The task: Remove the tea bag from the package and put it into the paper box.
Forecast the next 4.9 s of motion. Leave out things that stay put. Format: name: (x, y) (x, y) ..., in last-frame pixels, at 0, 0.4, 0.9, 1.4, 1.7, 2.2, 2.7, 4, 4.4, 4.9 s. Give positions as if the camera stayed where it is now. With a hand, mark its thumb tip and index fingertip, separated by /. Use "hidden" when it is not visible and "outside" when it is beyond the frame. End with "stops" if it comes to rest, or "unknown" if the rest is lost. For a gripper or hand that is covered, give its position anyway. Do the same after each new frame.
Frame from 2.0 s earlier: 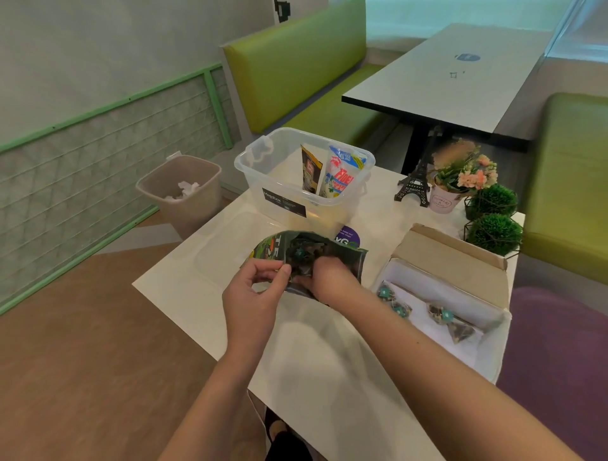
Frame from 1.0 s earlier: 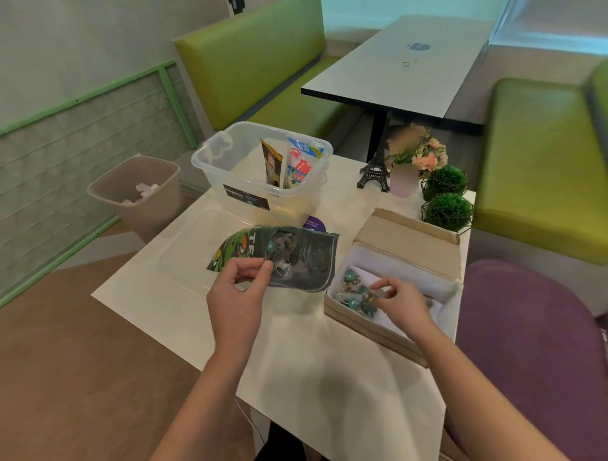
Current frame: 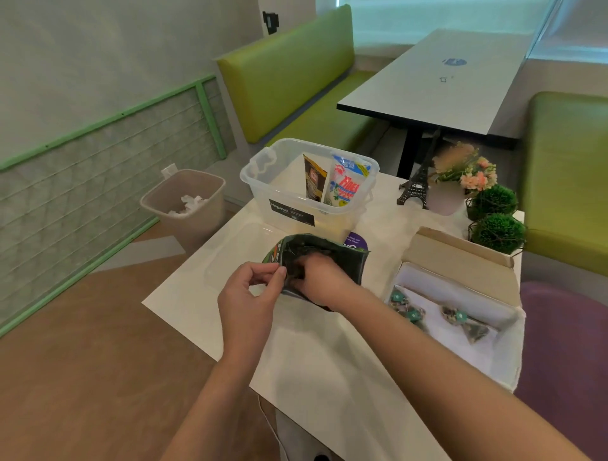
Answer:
green foil tea pouch: (306, 257) (295, 257) (316, 265) (372, 282) (383, 289) (383, 292) (365, 289) (380, 278) (375, 277) (396, 284)
pyramid tea bag: hidden hidden (309, 282) (419, 284) (447, 317) hidden hidden hidden hidden hidden
pyramid tea bag: hidden hidden hidden hidden hidden hidden hidden hidden (354, 291) (433, 279)
left hand: (281, 268)/(279, 266) (268, 268)/(266, 266) (292, 272)/(291, 270) (353, 284)/(352, 283) (362, 290)/(363, 292) (356, 298)/(356, 297) (328, 304)/(341, 285) (363, 309)/(359, 262) (349, 292)/(341, 279) (374, 291)/(371, 287)
right hand: (291, 275)/(292, 267) (281, 281)/(271, 270) (312, 271)/(307, 272) (419, 276)/(407, 280) (445, 304)/(449, 310) (433, 307)/(438, 311) (398, 261)/(401, 254) (351, 289)/(346, 292) (355, 276)/(345, 271) (436, 270)/(427, 264)

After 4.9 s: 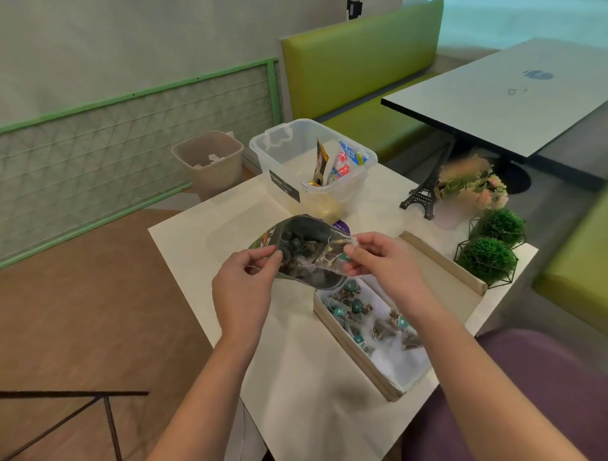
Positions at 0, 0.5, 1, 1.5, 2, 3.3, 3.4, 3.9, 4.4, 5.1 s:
green foil tea pouch: (300, 250) (311, 260) (307, 261) (296, 251) (285, 242) (296, 258) (298, 260) (309, 276) (305, 273) (281, 248)
pyramid tea bag: (334, 255) (379, 326) (380, 350) hidden hidden hidden hidden hidden hidden hidden
pyramid tea bag: hidden hidden hidden hidden hidden (330, 260) (348, 273) (388, 351) (385, 361) hidden
left hand: (277, 249)/(274, 244) (283, 260)/(279, 265) (280, 261)/(275, 266) (276, 257)/(271, 259) (263, 248)/(257, 252) (277, 259)/(272, 262) (279, 262)/(274, 266) (290, 278)/(284, 282) (277, 271)/(272, 276) (247, 249)/(243, 250)
right hand: (347, 251)/(345, 245) (380, 313)/(383, 316) (377, 320)/(376, 323) (303, 263)/(294, 259) (280, 267)/(282, 256) (332, 257)/(336, 269) (351, 269)/(355, 282) (388, 349)/(394, 353) (370, 305)/(367, 306) (265, 262)/(273, 261)

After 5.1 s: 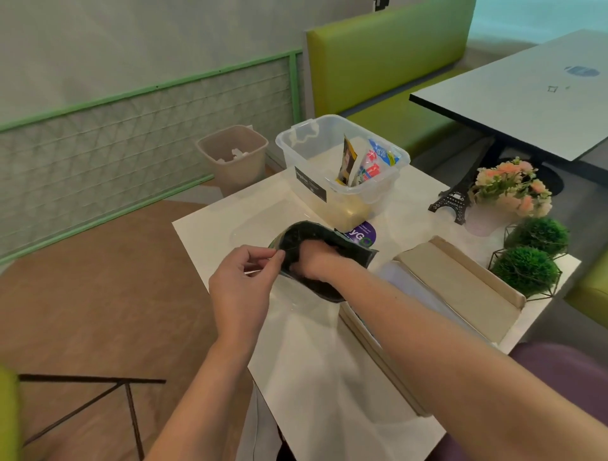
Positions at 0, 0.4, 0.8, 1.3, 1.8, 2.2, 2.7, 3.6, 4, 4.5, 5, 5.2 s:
green foil tea pouch: (315, 252) (304, 249) (313, 254) (335, 271) (346, 278) (344, 276) (336, 267) (313, 253) (309, 258) (319, 254) (332, 266) (340, 267)
pyramid tea bag: hidden hidden (303, 253) (374, 281) (410, 351) (408, 350) hidden hidden hidden hidden hidden hidden
pyramid tea bag: hidden hidden hidden hidden hidden hidden hidden hidden hidden (314, 266) (366, 270) (397, 274)
left hand: (280, 252)/(276, 253) (270, 245)/(267, 247) (277, 248)/(273, 252) (312, 271)/(307, 276) (316, 276)/(313, 282) (315, 275)/(312, 279) (304, 263)/(299, 267) (289, 251)/(285, 254) (284, 251)/(280, 254) (295, 253)/(291, 257) (317, 270)/(313, 274) (323, 272)/(319, 277)
right hand: (292, 263)/(299, 262) (280, 260)/(289, 260) (295, 252)/(297, 257) (375, 281)/(376, 281) (412, 353)/(410, 352) (431, 353)/(412, 338) (403, 334)/(395, 335) (314, 269)/(318, 267) (307, 275)/(308, 269) (316, 265)/(319, 262) (376, 270)/(374, 267) (413, 276)/(409, 274)

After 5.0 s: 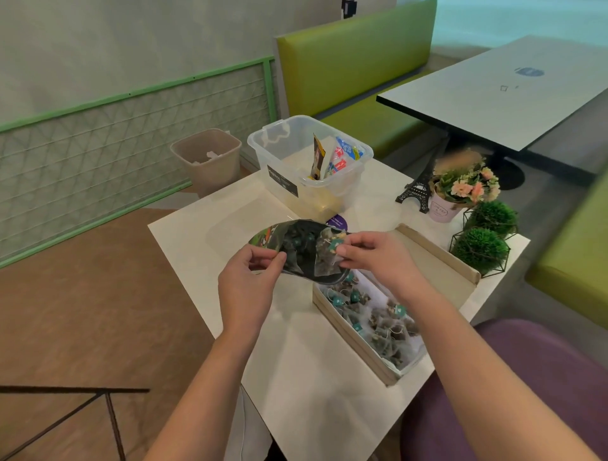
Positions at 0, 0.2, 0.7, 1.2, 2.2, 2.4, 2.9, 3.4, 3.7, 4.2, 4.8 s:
green foil tea pouch: (296, 248) (304, 248) (311, 254) (308, 254) (287, 241) (283, 241) (286, 245) (303, 257) (306, 260) (309, 261) (300, 253)
pyramid tea bag: (329, 251) (357, 252) (376, 309) (376, 306) hidden hidden hidden hidden hidden hidden hidden
pyramid tea bag: hidden hidden hidden hidden hidden hidden (282, 257) (355, 273) (384, 308) (380, 313) hidden
left hand: (283, 252)/(279, 255) (289, 254)/(285, 258) (294, 259)/(289, 263) (281, 258)/(278, 261) (260, 243)/(256, 244) (255, 244)/(251, 245) (260, 247)/(255, 250) (278, 261)/(274, 263) (279, 262)/(275, 265) (284, 263)/(280, 267) (268, 250)/(265, 254)
right hand: (338, 250)/(336, 248) (370, 253)/(367, 251) (381, 306)/(382, 305) (380, 289)/(379, 292) (287, 253)/(290, 252) (287, 255)/(288, 251) (290, 249)/(293, 250) (356, 264)/(360, 266) (392, 301)/(393, 302) (386, 349)/(384, 335) (384, 303)/(369, 305)

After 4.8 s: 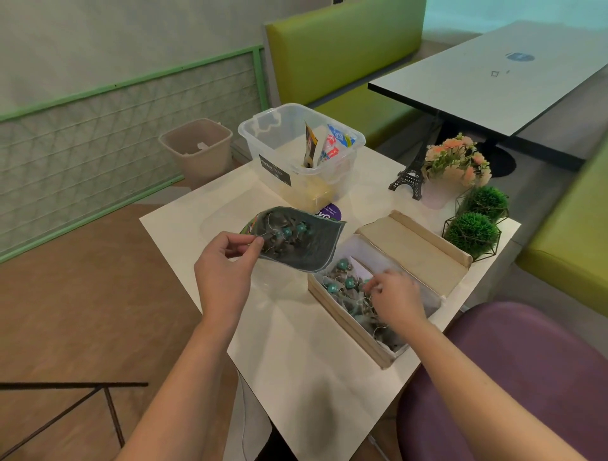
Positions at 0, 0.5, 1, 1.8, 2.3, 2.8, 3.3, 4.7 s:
green foil tea pouch: (293, 239) (275, 220) (262, 212) (259, 228) (269, 240) (293, 243) stops
pyramid tea bag: hidden hidden hidden (255, 234) (298, 244) (363, 265) stops
left hand: (260, 237)/(257, 240) (245, 221)/(242, 222) (228, 215)/(225, 215) (224, 222)/(220, 223) (254, 241)/(251, 244) (267, 242)/(263, 246) stops
right hand: (377, 287)/(363, 290) (282, 224)/(267, 218) (255, 240)/(261, 231) (249, 239)/(264, 228) (294, 255)/(294, 245) (365, 271)/(361, 269) (363, 269)/(359, 284) (353, 302)/(351, 295)

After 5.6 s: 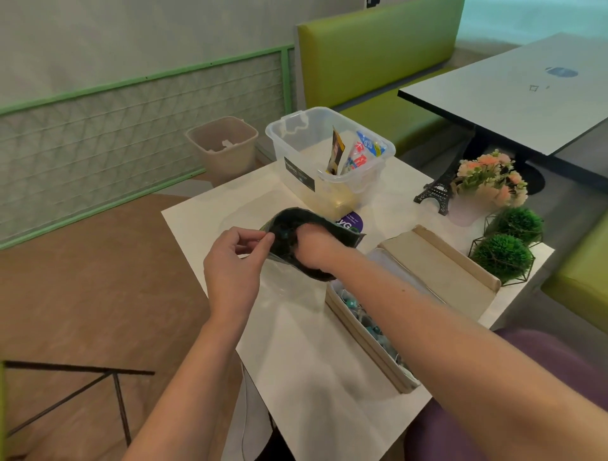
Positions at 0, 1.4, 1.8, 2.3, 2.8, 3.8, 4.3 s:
green foil tea pouch: (302, 240) (301, 243) (320, 254) (325, 260) (323, 258) (298, 235) (287, 229)
pyramid tea bag: hidden (301, 250) (361, 270) (385, 319) (378, 321) hidden hidden
left hand: (269, 234)/(266, 235) (278, 242)/(273, 244) (303, 255)/(299, 259) (306, 260)/(303, 265) (297, 257)/(293, 261) (263, 231)/(261, 231) (250, 224)/(247, 224)
right hand: (296, 246)/(297, 245) (301, 247)/(302, 250) (364, 266)/(361, 268) (382, 313)/(394, 320) (373, 332)/(367, 315) (283, 248)/(289, 248) (259, 243)/(270, 243)

